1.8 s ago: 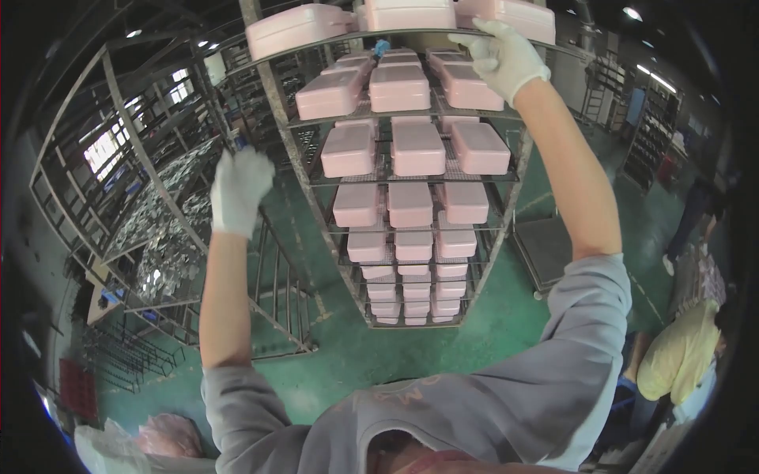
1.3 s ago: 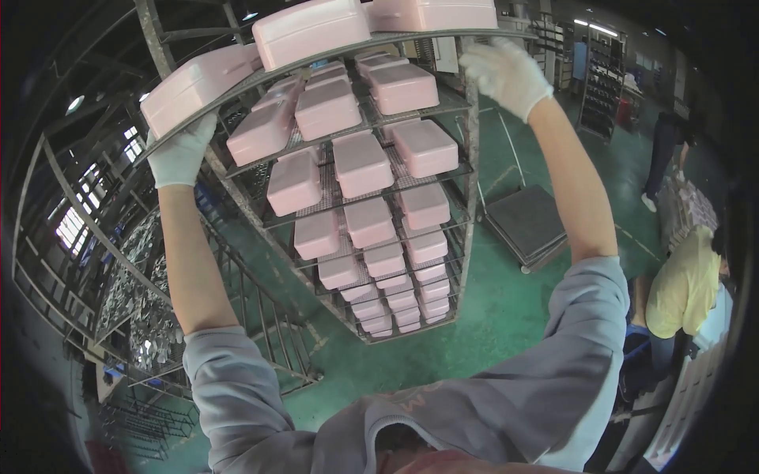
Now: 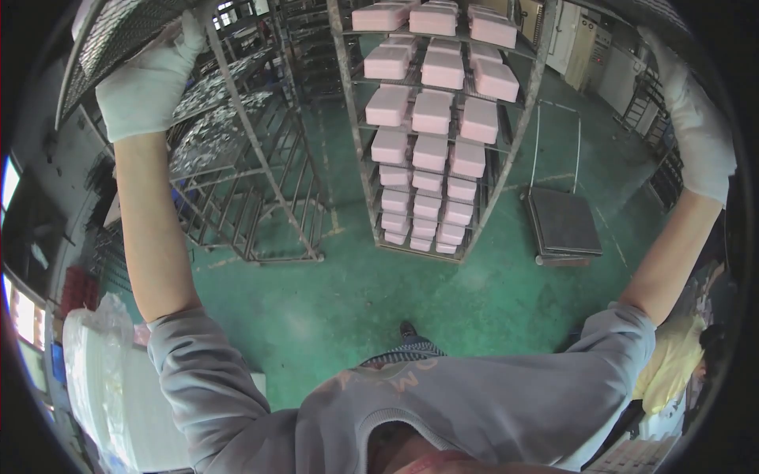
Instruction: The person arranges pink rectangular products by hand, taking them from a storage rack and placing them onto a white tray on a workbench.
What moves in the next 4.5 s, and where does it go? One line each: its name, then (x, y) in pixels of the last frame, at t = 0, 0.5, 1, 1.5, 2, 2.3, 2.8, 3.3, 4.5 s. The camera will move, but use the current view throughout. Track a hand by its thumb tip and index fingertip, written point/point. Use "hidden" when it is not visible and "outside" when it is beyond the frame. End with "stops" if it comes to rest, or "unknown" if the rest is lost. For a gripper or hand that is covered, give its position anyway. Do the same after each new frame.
wire mesh tray: (125, 30) hidden outside outside hidden outside outside outside outside
pink plastic box: (149, 7) hidden outside hidden hidden outside outside outside outside
pink plastic box: hidden outside (157, 292) (129, 435) outside outside outside outside outside
pink plastic box: outside (660, 26) (339, 52) (104, 313) (116, 456) outside outside outside outside
pink plastic box: hidden hidden hidden (58, 366) hidden outside outside outside outside
right hand: (643, 37)/(686, 65) (606, 37)/(634, 90) outside (82, 263)/(88, 268) (84, 423)/(102, 436) outside outside outside outside

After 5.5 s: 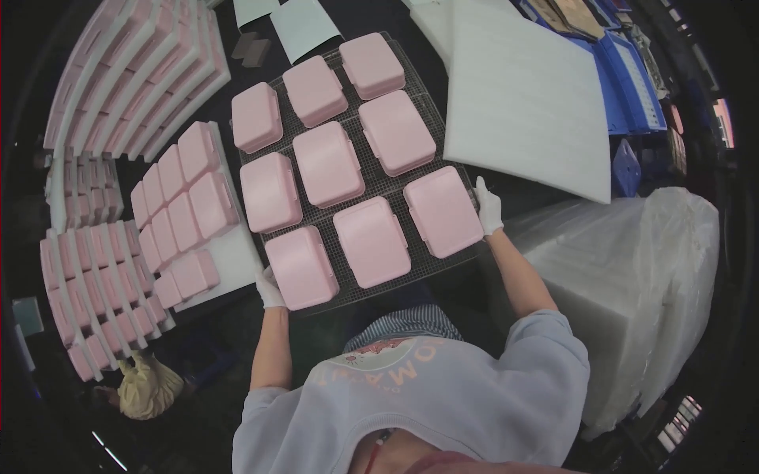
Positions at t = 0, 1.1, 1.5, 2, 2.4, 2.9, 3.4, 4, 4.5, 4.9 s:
pink plastic box: (301, 268) (317, 257) (323, 254) (327, 250) (318, 255) stops
pink plastic box: (371, 242) (377, 226) (380, 222) (382, 220) (375, 222) stops
pink plastic box: (444, 211) (435, 192) (437, 188) (437, 186) (429, 191) stops
pink plastic box: (270, 192) (277, 194) (279, 190) (281, 187) (277, 187) (284, 186) (229, 256) (224, 269) stops
pink plastic box: (397, 132) (385, 122) stops
pink plastic box: (371, 65) (353, 59) stops
white foam sheet: (528, 101) (524, 86) (513, 79) (513, 79) (513, 79) (513, 79) (513, 79) (513, 79) (513, 79) (521, 84)
left hand: (255, 267)/(272, 263) (280, 259)/(282, 263) (267, 244)/(270, 242) (275, 240)/(280, 237) (279, 191)/(244, 200) (262, 199)/(253, 196) (230, 271)/(228, 263) (223, 281)/(234, 279) (217, 285)/(235, 287) (238, 298)/(247, 297)
right hand: (469, 177)/(469, 202) (503, 127)/(500, 130) (490, 162)/(467, 170) (485, 165)/(473, 171) (353, 242)/(352, 223) (269, 188)/(287, 161) (210, 251)/(216, 226) (214, 267)/(211, 257) (236, 252)/(253, 231) (483, 123)/(481, 141)

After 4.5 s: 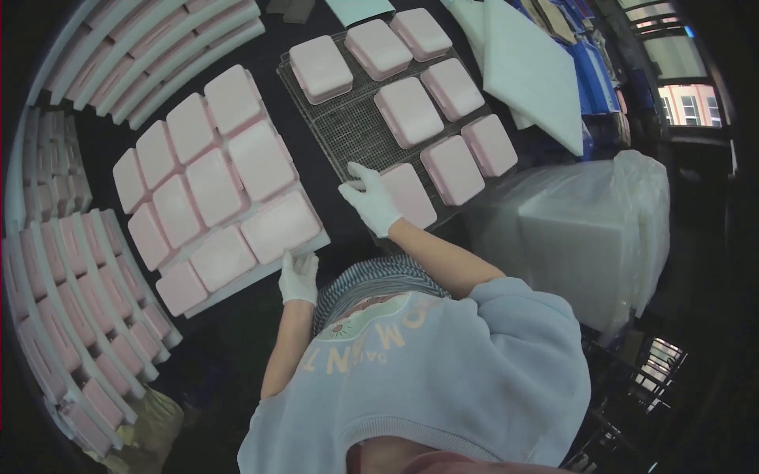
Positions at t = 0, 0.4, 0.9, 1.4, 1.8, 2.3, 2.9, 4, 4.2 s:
pink plastic box: (409, 194) (409, 194) (409, 194) (409, 194) (409, 194) (409, 194) (413, 205) (365, 162) (295, 123)
white foam sheet: (531, 71) (539, 80) (535, 71) (259, 121) (205, 188) (216, 189) stops
left hand: (291, 241)/(298, 246) (322, 253)/(326, 253) (421, 174)/(401, 171) (178, 299)/(170, 261) (145, 295)/(137, 286) (164, 290)/(151, 288) (393, 235)/(383, 227) (363, 204)/(349, 197) (229, 213)/(215, 195)
right hand: (343, 189)/(351, 169) (532, 103)/(518, 116) (539, 116)/(534, 103) (438, 126)/(438, 102) (282, 169)/(291, 129) (297, 174)/(293, 155) (411, 187)/(424, 174) (380, 149)/(391, 119) (306, 106)/(305, 97)

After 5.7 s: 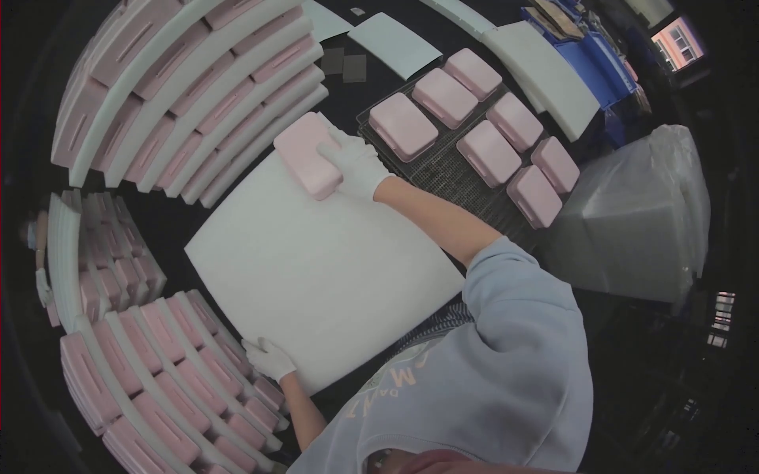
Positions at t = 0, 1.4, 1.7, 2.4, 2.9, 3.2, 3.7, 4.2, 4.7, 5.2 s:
pink plastic box: (489, 153) (489, 153) (489, 153) (489, 153) (489, 153) (489, 153) (489, 153) (489, 153) (487, 155) (480, 139)
pink plastic box: (403, 126) (403, 126) (406, 120) (424, 111) (244, 237) (263, 205) (265, 201) (263, 204) (268, 200) (268, 200)
left hand: (256, 338)/(241, 339) (303, 172)/(298, 164) (315, 190)/(306, 192) (427, 118)/(411, 113) (232, 258)/(220, 243) (245, 220)/(238, 212) (255, 215)/(256, 216) (261, 215)/(244, 222) (483, 172)/(461, 168) (493, 162)/(464, 143)
right hand: (345, 176)/(336, 157) (340, 142)/(337, 157) (380, 121)/(388, 125) (436, 111)/(440, 98) (381, 172)/(379, 160) (349, 162)/(356, 150) (332, 179)/(345, 153) (342, 174)/(344, 170) (490, 129)/(499, 129) (501, 140)/(496, 129)

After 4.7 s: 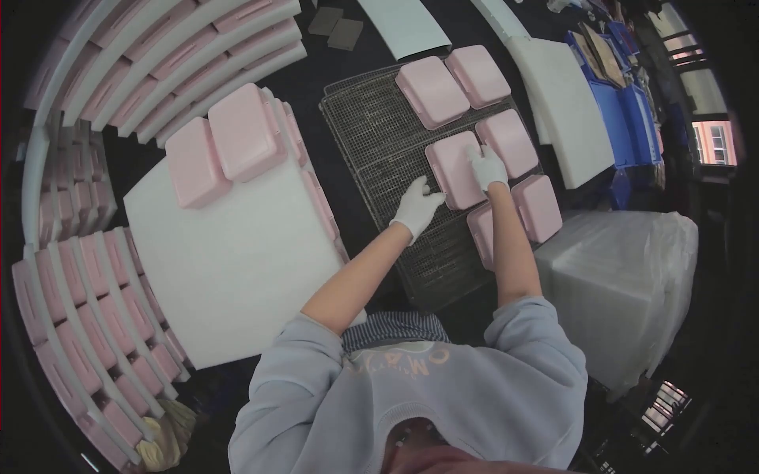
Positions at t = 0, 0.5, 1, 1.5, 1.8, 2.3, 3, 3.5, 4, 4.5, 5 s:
pink plastic box: (482, 233) (482, 233) (482, 233) (482, 233) (482, 233) (482, 233) (499, 234) (365, 251) (118, 249) (132, 220) (136, 217)
pink plastic box: (458, 169) (440, 152) (134, 234) (163, 194) (165, 191) (153, 203) (160, 194) stops
left hand: (437, 192)/(418, 177) (440, 190)/(414, 154) (118, 267)/(113, 245) (140, 213)/(142, 195) (142, 211)/(145, 203) (140, 212)/(134, 212) (488, 250)/(480, 237) (360, 291)/(317, 245) (102, 262)/(102, 247) (114, 226)/(120, 216) (121, 226)/(129, 219)
right hand: (469, 142)/(484, 144) (462, 164)/(467, 147) (290, 274)/(281, 253) (286, 262)/(283, 254) (289, 261)/(287, 255) (293, 262)/(287, 259) (506, 225)/(512, 219) (402, 275)/(423, 224) (286, 285)/(284, 261) (276, 283)/(278, 264) (277, 284)/(275, 265)

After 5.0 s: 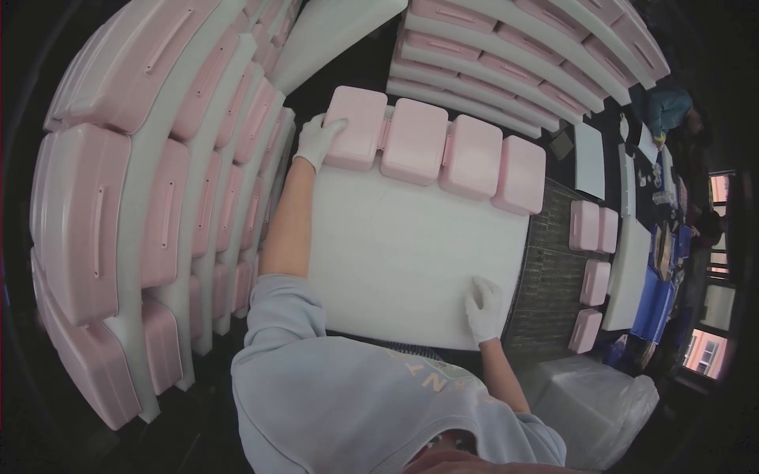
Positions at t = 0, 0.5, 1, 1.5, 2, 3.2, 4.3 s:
pink plastic box: (585, 331) (585, 331) (585, 331) (586, 333) (591, 329) (529, 249) (579, 286)
pink plastic box: (595, 282) (595, 282) (595, 282) (595, 282) (595, 282) (595, 282) (545, 307)
left hand: (343, 120)/(336, 118) (325, 118)/(315, 119) (479, 184)/(465, 157) (585, 340)/(572, 327) (589, 339)/(589, 333) (553, 258)/(540, 236) (558, 331)/(540, 276)
right hand: (469, 293)/(473, 278) (464, 294)/(469, 276) (557, 314)/(562, 305) (598, 331)/(594, 331) (596, 339)/(601, 329) (577, 277)/(574, 264) (583, 315)/(583, 295)

